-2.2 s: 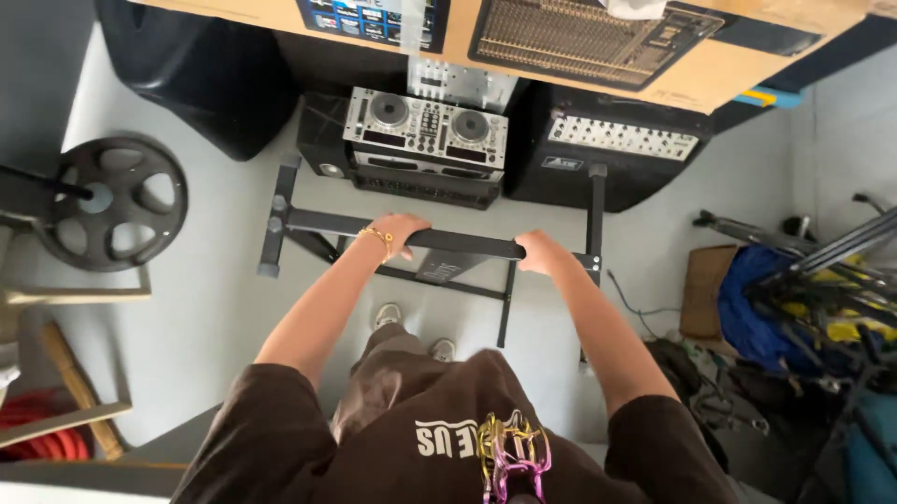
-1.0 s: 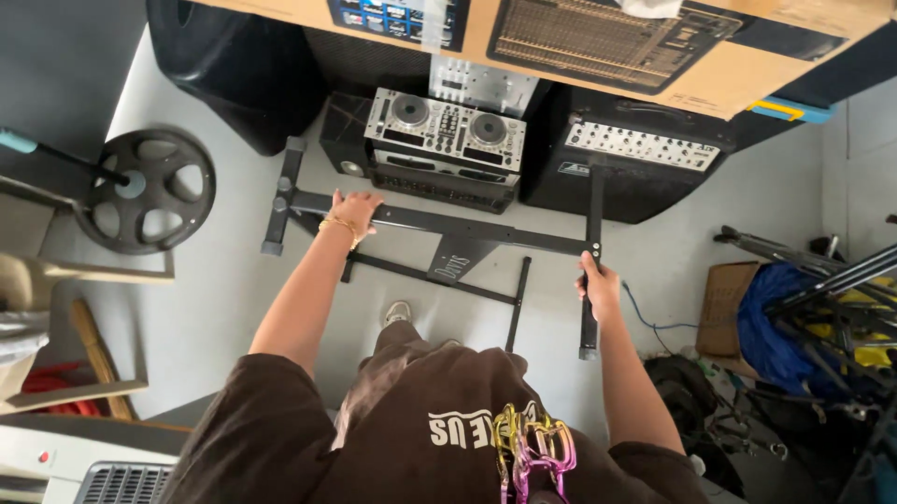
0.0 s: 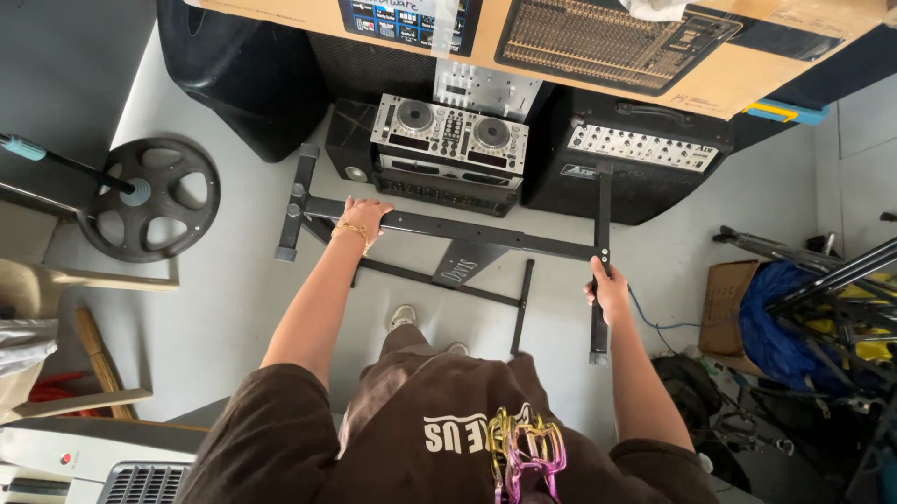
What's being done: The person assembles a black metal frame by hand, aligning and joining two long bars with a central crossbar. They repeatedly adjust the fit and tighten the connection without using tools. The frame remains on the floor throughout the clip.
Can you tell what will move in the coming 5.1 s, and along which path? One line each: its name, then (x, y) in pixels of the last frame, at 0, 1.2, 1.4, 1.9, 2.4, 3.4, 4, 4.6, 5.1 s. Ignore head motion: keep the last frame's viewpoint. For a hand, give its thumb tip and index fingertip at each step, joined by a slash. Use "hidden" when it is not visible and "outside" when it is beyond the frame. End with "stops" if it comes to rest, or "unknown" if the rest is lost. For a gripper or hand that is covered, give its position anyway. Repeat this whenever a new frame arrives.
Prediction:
black metal stand frame with knobbed T-bar: (329, 209) (356, 205) (345, 203) (360, 204) (364, 215) (361, 222) (344, 214) stops
black metal T-bar with Davis logo plate: (547, 245) (569, 258) (569, 266) (570, 266) (567, 265) (565, 267) (578, 276) (560, 277) (567, 279)
left hand: (377, 235)/(391, 209) (423, 233)/(442, 212) (406, 223)/(423, 198) (418, 230)/(445, 202) (428, 246)/(455, 224) (449, 255)/(471, 237) (442, 238)/(452, 216) (443, 237)/(451, 211) (442, 246)/(456, 219)
right hand: (593, 257)/(591, 271) (626, 275)/(623, 290) (630, 287)/(629, 304) (631, 289)/(629, 306) (624, 287)/(624, 302) (629, 286)/(629, 301) (649, 304)/(650, 315) (626, 298)/(630, 306) (633, 303)/(636, 313)

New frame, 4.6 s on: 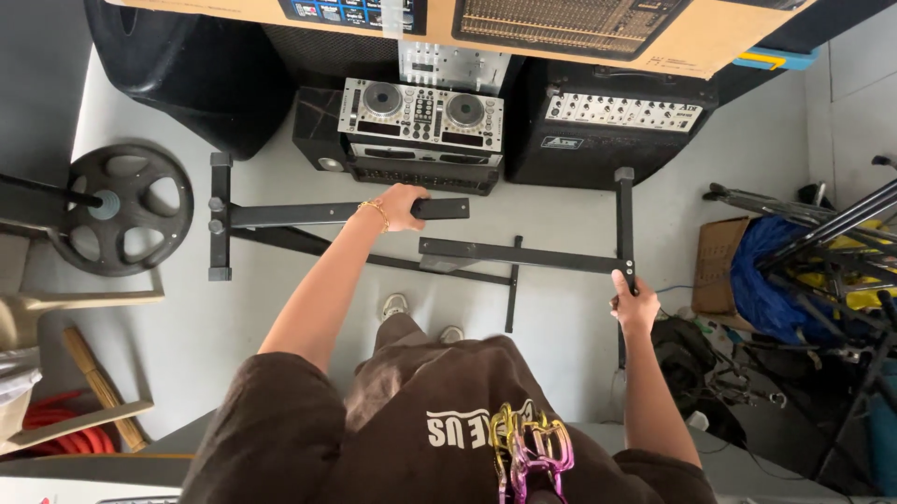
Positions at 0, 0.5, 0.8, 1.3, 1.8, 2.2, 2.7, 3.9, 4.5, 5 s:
black metal stand frame with knobbed T-bar: (317, 214) (323, 216) (325, 218) (328, 218) (320, 213) (325, 213) (332, 216) (337, 234) (342, 235) (348, 239)
black metal T-bar with Davis logo plate: (547, 259) (554, 261) (557, 259) (554, 255) (553, 254) (551, 255) (554, 253) (554, 262) (558, 259) (566, 262)
left hand: (423, 230)/(428, 203) (422, 240)/(434, 210) (425, 245)/(440, 217) (425, 243)/(438, 219) (419, 235)/(427, 209) (424, 234)/(433, 208) (430, 243)/(446, 218) (448, 265)/(456, 242) (449, 259)/(457, 238) (456, 258)/(463, 245)
right hand: (614, 275)/(619, 282) (622, 279)/(626, 289) (624, 278)/(626, 292) (623, 276)/(628, 286) (622, 276)/(624, 287) (619, 277)/(622, 287) (622, 275)/(623, 289) (621, 279)/(626, 289) (634, 274)/(648, 273) (485, 270)/(492, 246)

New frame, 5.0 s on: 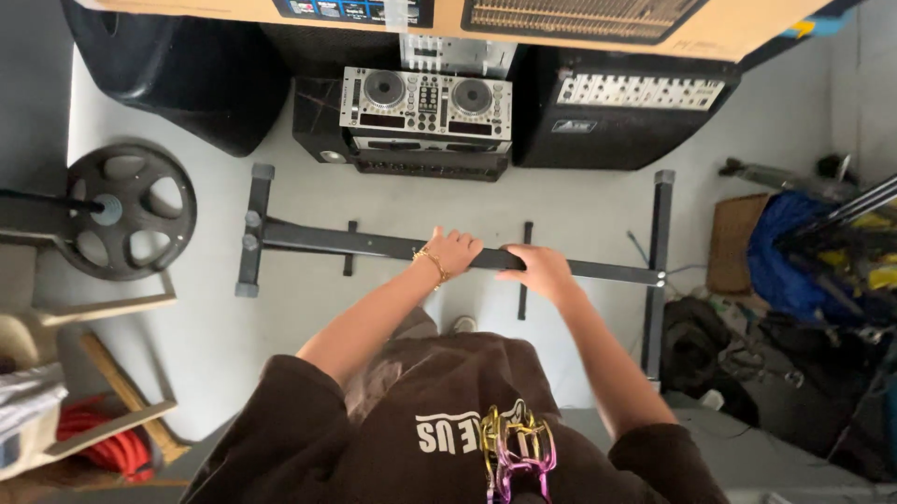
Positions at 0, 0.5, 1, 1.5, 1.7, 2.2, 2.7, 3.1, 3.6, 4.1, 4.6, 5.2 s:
black metal stand frame with knobbed T-bar: (353, 242) (354, 246) (348, 245) (353, 244) (352, 245) (352, 245) (333, 234) (337, 233) stops
black metal T-bar with Davis logo plate: (582, 269) (582, 287) (581, 273) (569, 279) (567, 279) (565, 276) (561, 272) (560, 273) (559, 274) (561, 276) (571, 279) (560, 276)
left hand: (465, 259)/(472, 246) (462, 271)/(473, 256) (452, 278)/(452, 251) (450, 278)/(455, 250) (451, 276)/(455, 249) (453, 277)/(458, 249) (440, 252)/(441, 224) (442, 251)/(445, 222) stops
right hand: (497, 277)/(504, 251) (492, 275)/(490, 272) (493, 264)/(488, 263) (510, 280)/(502, 264) (513, 279)/(504, 263) (511, 278)/(503, 264) (513, 274)/(505, 258) (507, 270)/(501, 255) (499, 268)/(495, 256) (510, 275)/(504, 259) (523, 273)/(513, 257) (506, 273)/(500, 262)

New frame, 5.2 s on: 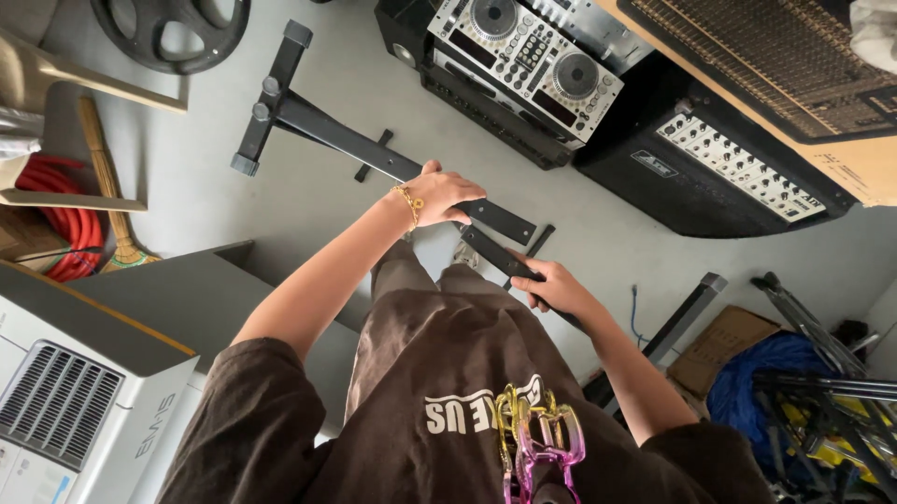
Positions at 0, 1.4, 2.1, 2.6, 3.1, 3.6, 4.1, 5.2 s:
black metal T-bar with Davis logo plate: (563, 312) (567, 307) (592, 308) (590, 315) (592, 313) (576, 321) (584, 319) (602, 316)
left hand: (464, 224)/(482, 198) (453, 234)/(477, 217) (457, 236)/(478, 215) (462, 234)/(483, 215) (457, 238)/(477, 220) stops
right hand: (513, 281)/(511, 264) (514, 276)/(518, 254) (502, 270)/(513, 229) (504, 269)/(517, 239) (502, 269)/(516, 239) (498, 276)/(509, 245) (510, 288)/(533, 282) (514, 279)/(539, 278)

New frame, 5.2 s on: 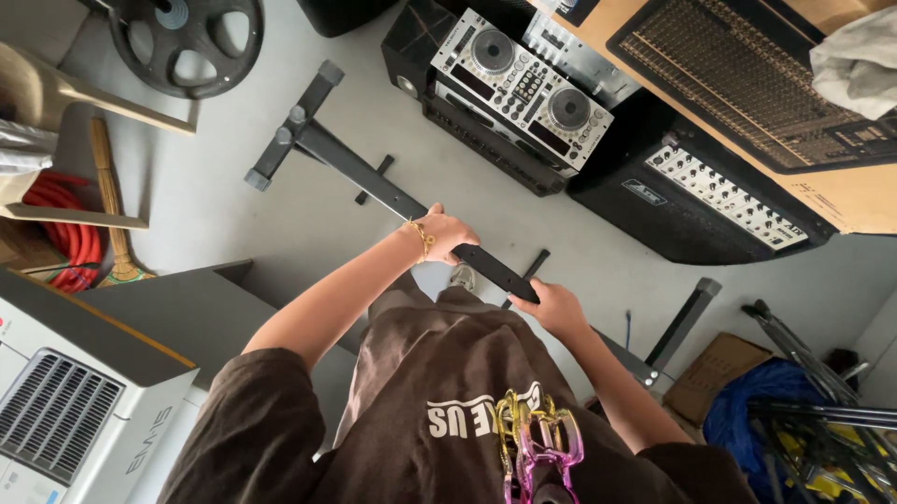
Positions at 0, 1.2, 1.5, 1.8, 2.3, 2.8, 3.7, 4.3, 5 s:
black metal stand frame with knobbed T-bar: (367, 178) (375, 184) (389, 174) (385, 180) (386, 180) (384, 182) stops
black metal T-bar with Davis logo plate: (596, 337) (582, 330) (581, 321) (598, 330) (592, 317) (586, 314) (607, 336) (605, 344) (605, 345)
left hand: (452, 263)/(474, 249) (454, 261)/(472, 246) (469, 260)/(488, 246) (474, 262)/(489, 244) (477, 260)/(493, 244) (478, 258)/(489, 245) (474, 258)/(484, 246) (469, 259)/(486, 246) (466, 266)/(489, 252)
right hand: (511, 300)/(535, 300) outside (577, 166)/(595, 146) (492, 258)/(495, 239) (491, 252)/(514, 251) (479, 251)/(498, 252) (525, 298)/(538, 282) (522, 298)/(534, 283) (521, 304)/(535, 289)

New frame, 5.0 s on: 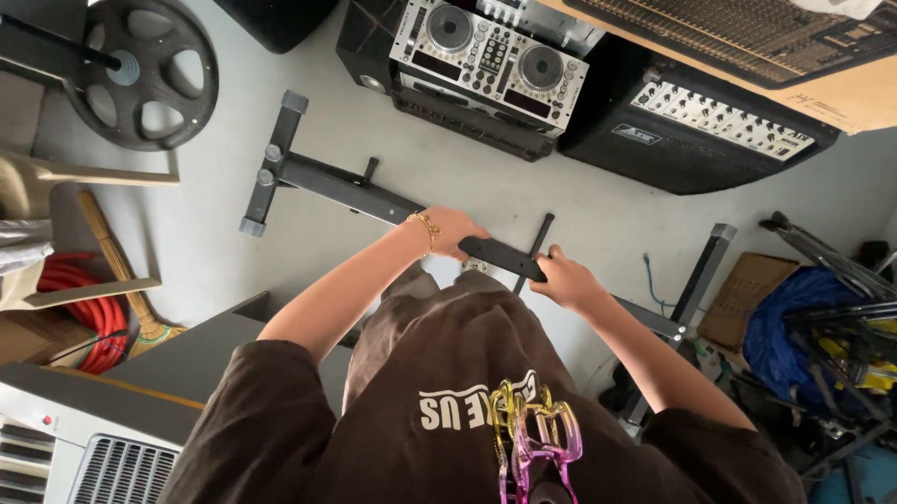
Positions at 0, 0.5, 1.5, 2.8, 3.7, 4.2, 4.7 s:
black metal stand frame with knobbed T-bar: (356, 195) (356, 196) (360, 188) (363, 191) (374, 190) stops
left hand: (463, 259)/(484, 240) (462, 259)/(482, 242) (468, 255)/(486, 232) (470, 254)/(488, 237) (479, 250)/(501, 235) stops
right hand: (528, 282)/(539, 264) (529, 280)/(536, 262) (530, 280)/(542, 263) (490, 256)/(485, 242) (472, 250)/(489, 243) (477, 255)/(514, 247) (490, 258)/(500, 230)

